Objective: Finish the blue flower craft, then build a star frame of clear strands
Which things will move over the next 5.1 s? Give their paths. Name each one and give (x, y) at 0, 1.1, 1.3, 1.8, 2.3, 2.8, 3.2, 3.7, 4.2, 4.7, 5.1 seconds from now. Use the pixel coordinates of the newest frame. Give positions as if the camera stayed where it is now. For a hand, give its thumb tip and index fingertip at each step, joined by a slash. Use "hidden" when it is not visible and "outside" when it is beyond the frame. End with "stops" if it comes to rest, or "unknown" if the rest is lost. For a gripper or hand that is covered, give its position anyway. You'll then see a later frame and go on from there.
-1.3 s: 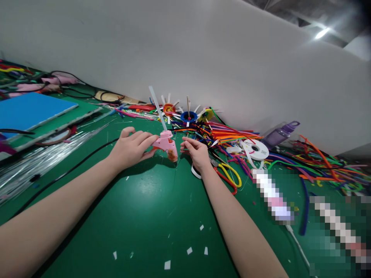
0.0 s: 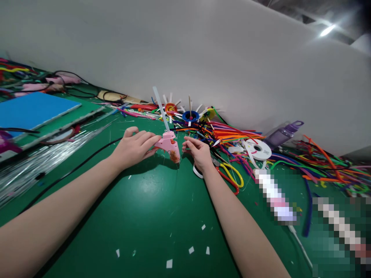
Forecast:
pink hot glue gun: (168, 144) (168, 145) (167, 144) (169, 144) (167, 144) (166, 143) (168, 144) (167, 142) (157, 134) (146, 130) (143, 130)
left hand: (156, 147)/(160, 140) (156, 148)/(161, 141) (156, 147)/(160, 140) (157, 148)/(161, 141) (156, 147)/(159, 140) (156, 147)/(159, 139) (157, 148)/(160, 140) (156, 147)/(159, 139) (151, 142)/(151, 132) (145, 138)/(140, 132) (144, 135)/(143, 127)

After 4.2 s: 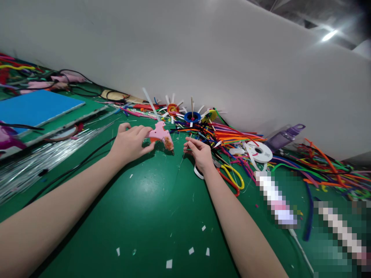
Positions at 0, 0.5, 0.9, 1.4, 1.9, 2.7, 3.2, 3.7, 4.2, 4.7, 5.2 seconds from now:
pink hot glue gun: (159, 134) (148, 129) (146, 130) stops
left hand: (153, 142)/(153, 131) (148, 137)/(142, 131) (147, 135)/(145, 127) (174, 166)/(174, 164) (177, 166)/(177, 165) (179, 168)/(178, 166) (179, 168)/(181, 168) stops
right hand: (189, 142)/(186, 138) (189, 142)/(187, 139) (189, 143)/(187, 139) (190, 143)/(187, 139) (189, 143)/(187, 139) (189, 143)/(187, 139) (189, 144)/(187, 139) (206, 135)/(205, 131) (263, 133)/(257, 128) (251, 175)/(252, 183) (250, 183)/(253, 194)

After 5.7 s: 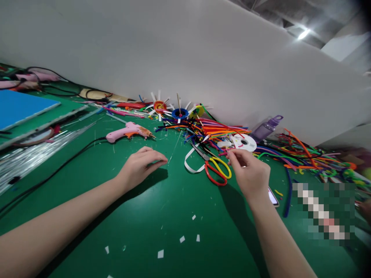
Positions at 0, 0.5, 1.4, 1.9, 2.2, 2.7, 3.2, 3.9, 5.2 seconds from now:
thin clear strand: hidden hidden (166, 145) (160, 144) (162, 144) (166, 145) (169, 149) (169, 157) (167, 164)
right hand: (231, 155)/(229, 154) (189, 148)/(187, 148) (177, 159)/(174, 160) (177, 159)/(173, 160) (177, 159)/(173, 160) (177, 160)/(172, 161) stops

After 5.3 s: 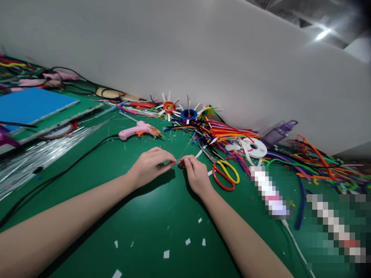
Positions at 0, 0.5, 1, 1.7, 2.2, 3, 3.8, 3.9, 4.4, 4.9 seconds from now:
pink hot glue gun: (141, 128) (141, 128) (141, 128) (141, 128) (141, 128) (141, 128) (141, 129) (141, 128) (154, 124) (158, 129)
left hand: (174, 163)/(177, 164) (174, 163)/(177, 164) (175, 164)/(177, 164) (175, 165)/(178, 164) (174, 164)/(177, 164) (154, 148)/(160, 146) (136, 132)/(133, 130) (136, 131)/(132, 130) (147, 132)/(147, 125) (156, 138)/(149, 130)

